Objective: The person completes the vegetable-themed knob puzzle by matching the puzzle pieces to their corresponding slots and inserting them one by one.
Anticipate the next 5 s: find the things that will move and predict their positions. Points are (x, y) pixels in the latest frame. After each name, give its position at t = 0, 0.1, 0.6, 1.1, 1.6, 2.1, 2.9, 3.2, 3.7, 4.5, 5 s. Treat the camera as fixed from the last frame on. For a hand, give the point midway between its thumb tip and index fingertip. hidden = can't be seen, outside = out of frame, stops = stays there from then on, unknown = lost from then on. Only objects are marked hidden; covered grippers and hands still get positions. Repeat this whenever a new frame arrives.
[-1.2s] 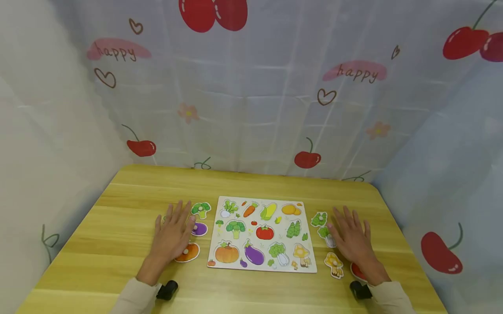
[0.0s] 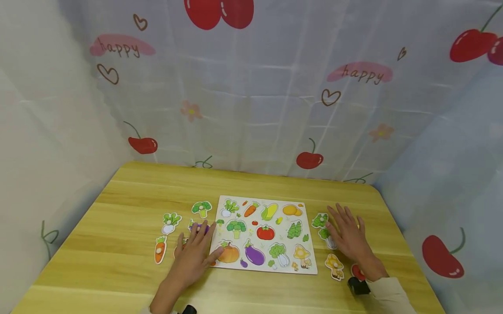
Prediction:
green pea pod puzzle piece: (320, 220) (320, 220) (320, 220) (320, 220) (320, 220) (319, 221) (320, 221) (322, 221) (322, 221) (317, 224) (312, 226)
left hand: (221, 236) (222, 237) (224, 249) (224, 253) stops
right hand: (329, 215) (329, 215) (328, 217) (326, 219) (325, 220) (323, 221) (323, 220) (327, 220) (327, 219) (321, 223) (314, 225)

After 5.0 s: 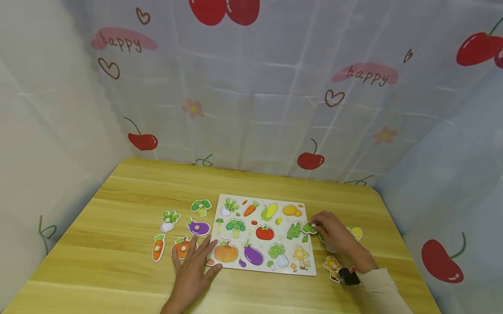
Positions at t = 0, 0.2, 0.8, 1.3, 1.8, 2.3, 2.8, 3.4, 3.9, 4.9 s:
green pea pod puzzle piece: (311, 228) (308, 230) (301, 231) (297, 231) stops
right hand: (314, 226) (311, 227) (305, 229) (300, 230) (297, 231) (295, 231) (295, 231) (303, 228) (319, 224) (336, 236)

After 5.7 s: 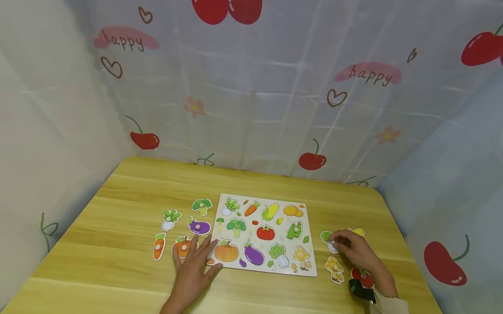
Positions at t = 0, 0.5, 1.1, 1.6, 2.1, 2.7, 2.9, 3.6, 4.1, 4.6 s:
green and white cabbage puzzle piece: (329, 242) (330, 242) (330, 241) (328, 240) (324, 239) (320, 240) (317, 239) (308, 244) (298, 248) (288, 251)
right hand: (333, 241) (333, 241) (334, 241) (333, 239) (328, 239) (324, 240) (321, 240) (311, 246) (302, 250) (291, 251)

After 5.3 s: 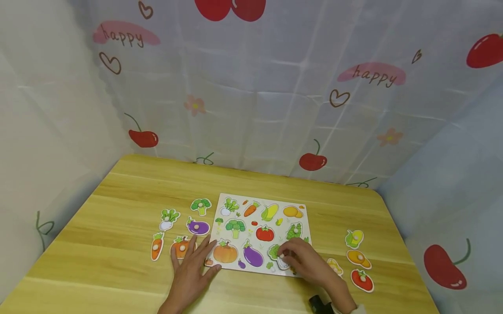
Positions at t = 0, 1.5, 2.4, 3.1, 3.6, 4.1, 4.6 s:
right hand: (283, 257) (289, 257) (313, 262) (332, 267) (336, 270) stops

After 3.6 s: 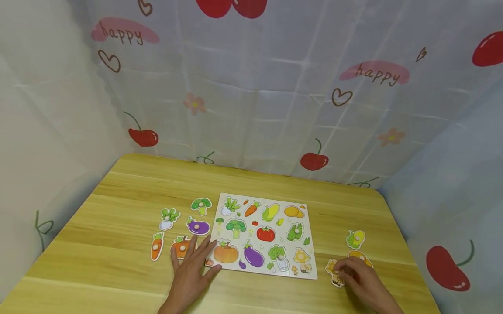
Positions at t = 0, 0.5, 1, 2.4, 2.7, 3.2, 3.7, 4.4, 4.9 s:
yellow mushroom puzzle piece: (335, 272) (334, 271) (334, 271) (316, 260) (309, 259) (303, 259) stops
right hand: (337, 271) (337, 271) (336, 272) (317, 260) (311, 259) (304, 259) (303, 261) (301, 259) (316, 260)

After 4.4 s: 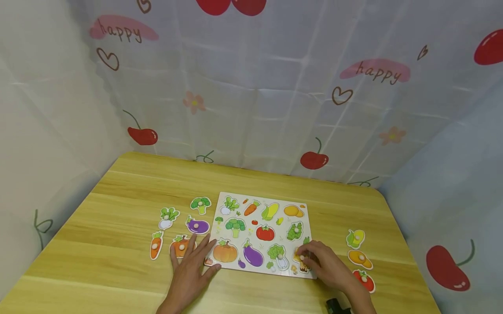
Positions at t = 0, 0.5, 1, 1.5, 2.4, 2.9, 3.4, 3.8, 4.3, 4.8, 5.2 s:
red tomato puzzle piece: (363, 280) (363, 280) (363, 280) (363, 280) (363, 280) (363, 279) (362, 280) (361, 279) (355, 270) (340, 262) (331, 254)
right hand: (301, 258) (316, 259) (329, 265) (346, 268) (361, 275) (363, 278) (363, 281) (362, 280) (358, 273) (341, 264) (331, 257)

